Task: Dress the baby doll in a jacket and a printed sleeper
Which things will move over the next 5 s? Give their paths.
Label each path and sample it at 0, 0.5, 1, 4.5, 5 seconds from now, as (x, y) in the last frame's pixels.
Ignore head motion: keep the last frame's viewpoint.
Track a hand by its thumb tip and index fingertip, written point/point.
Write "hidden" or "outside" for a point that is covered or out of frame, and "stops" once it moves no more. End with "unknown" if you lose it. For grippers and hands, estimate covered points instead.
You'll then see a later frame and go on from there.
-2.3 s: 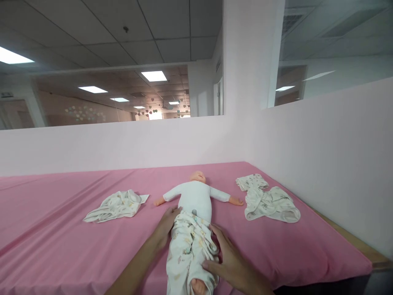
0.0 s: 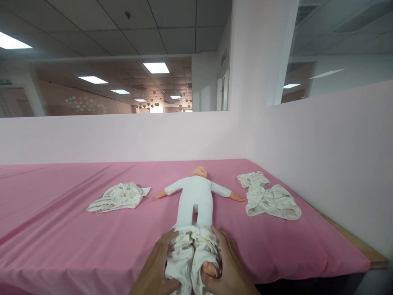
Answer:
white printed baby pants: (191, 256) (191, 258) (190, 258) (106, 256) (97, 246)
left hand: (174, 278)/(177, 232) (179, 273)/(180, 236) (177, 261)/(174, 238) (98, 236)/(92, 223) unknown
right hand: (211, 271)/(211, 227) (208, 274)/(206, 225) (216, 270)/(209, 232) (271, 232)/(271, 227) (273, 221)/(275, 216)

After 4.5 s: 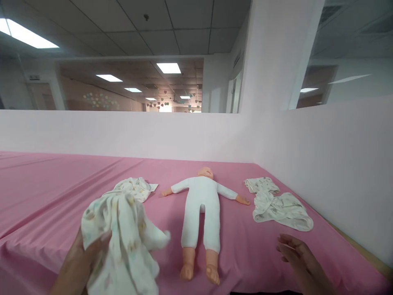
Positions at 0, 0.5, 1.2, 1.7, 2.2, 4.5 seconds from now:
white printed baby pants: (122, 243) (114, 233) (104, 218) stops
white printed baby jacket: (282, 211) (282, 211) (276, 209) (241, 206) (240, 207) (172, 221)
right hand: (279, 240)/(280, 236) (282, 229)/(283, 224) (279, 196)/(278, 202) (265, 147)/(262, 158) (271, 153)/(275, 163) (208, 169)/(208, 175)

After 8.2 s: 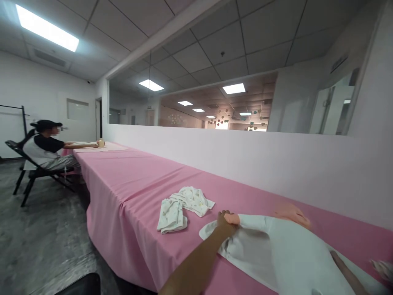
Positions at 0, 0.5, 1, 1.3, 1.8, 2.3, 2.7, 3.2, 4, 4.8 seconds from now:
white printed baby jacket: hidden (245, 252) (247, 256) (243, 253) (242, 246) (247, 251) (254, 246) (246, 250) (245, 251) (252, 248)
baby doll with white body: hidden hidden (307, 269) (308, 258) (312, 260) (312, 265) (312, 268) (305, 272) (305, 274) (312, 281)

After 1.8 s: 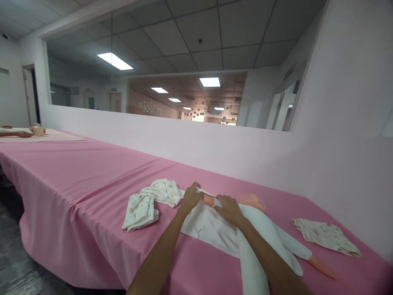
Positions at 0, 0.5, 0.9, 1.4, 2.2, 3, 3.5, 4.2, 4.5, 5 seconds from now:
white printed baby jacket: (210, 225) (213, 229) (219, 224) (213, 228) (212, 229) (218, 226) (222, 223) (272, 259) (268, 260) (273, 260)
baby doll with white body: (259, 225) (260, 229) (259, 232) (255, 235) (256, 237) (261, 242) (248, 238) (240, 237) (240, 237) (246, 240)
left hand: (201, 193)/(201, 188) (217, 202)/(220, 195) (217, 234)/(219, 231) (188, 211)/(190, 213) (202, 204)/(198, 210) (299, 234)/(305, 231) (275, 242)/(283, 236) (273, 235)/(271, 225) (273, 237)/(271, 229) (306, 246)/(304, 235)
right hand: (217, 206)/(217, 201) (218, 202)/(216, 199) (235, 199)/(230, 199) (238, 206)/(232, 205) (237, 210)/(233, 209) unknown

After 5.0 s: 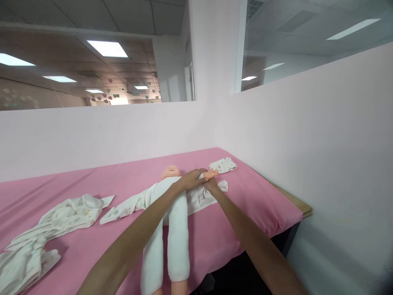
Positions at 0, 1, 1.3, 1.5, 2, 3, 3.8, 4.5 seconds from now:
white printed baby jacket: (198, 199) (196, 195) (196, 190) (196, 189) (189, 195) (180, 207) (162, 205) (161, 207)
right hand: (202, 179)/(201, 177) (202, 178)/(199, 173) (202, 191)/(202, 188) (204, 195)/(202, 198) (189, 211)/(197, 211) (184, 188)/(188, 193) (174, 176)/(173, 178) (175, 172)/(174, 178)

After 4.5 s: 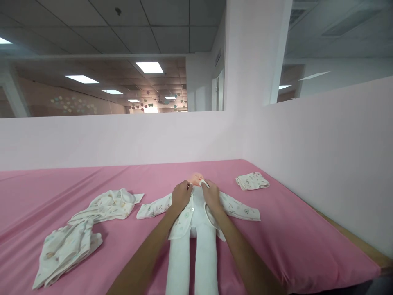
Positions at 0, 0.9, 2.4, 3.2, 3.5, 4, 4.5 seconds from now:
left hand: (190, 185)/(190, 188) (191, 186)/(192, 188) (189, 186)/(189, 191) (196, 201)/(192, 200) (189, 196)/(191, 198) (187, 194)/(187, 199) (188, 193)/(189, 196)
right hand: (204, 181)/(202, 188) (195, 183)/(193, 187) (194, 188)/(190, 188) (203, 194)/(201, 195) (201, 193)/(198, 195) (203, 191)/(200, 190) (205, 188)/(203, 189)

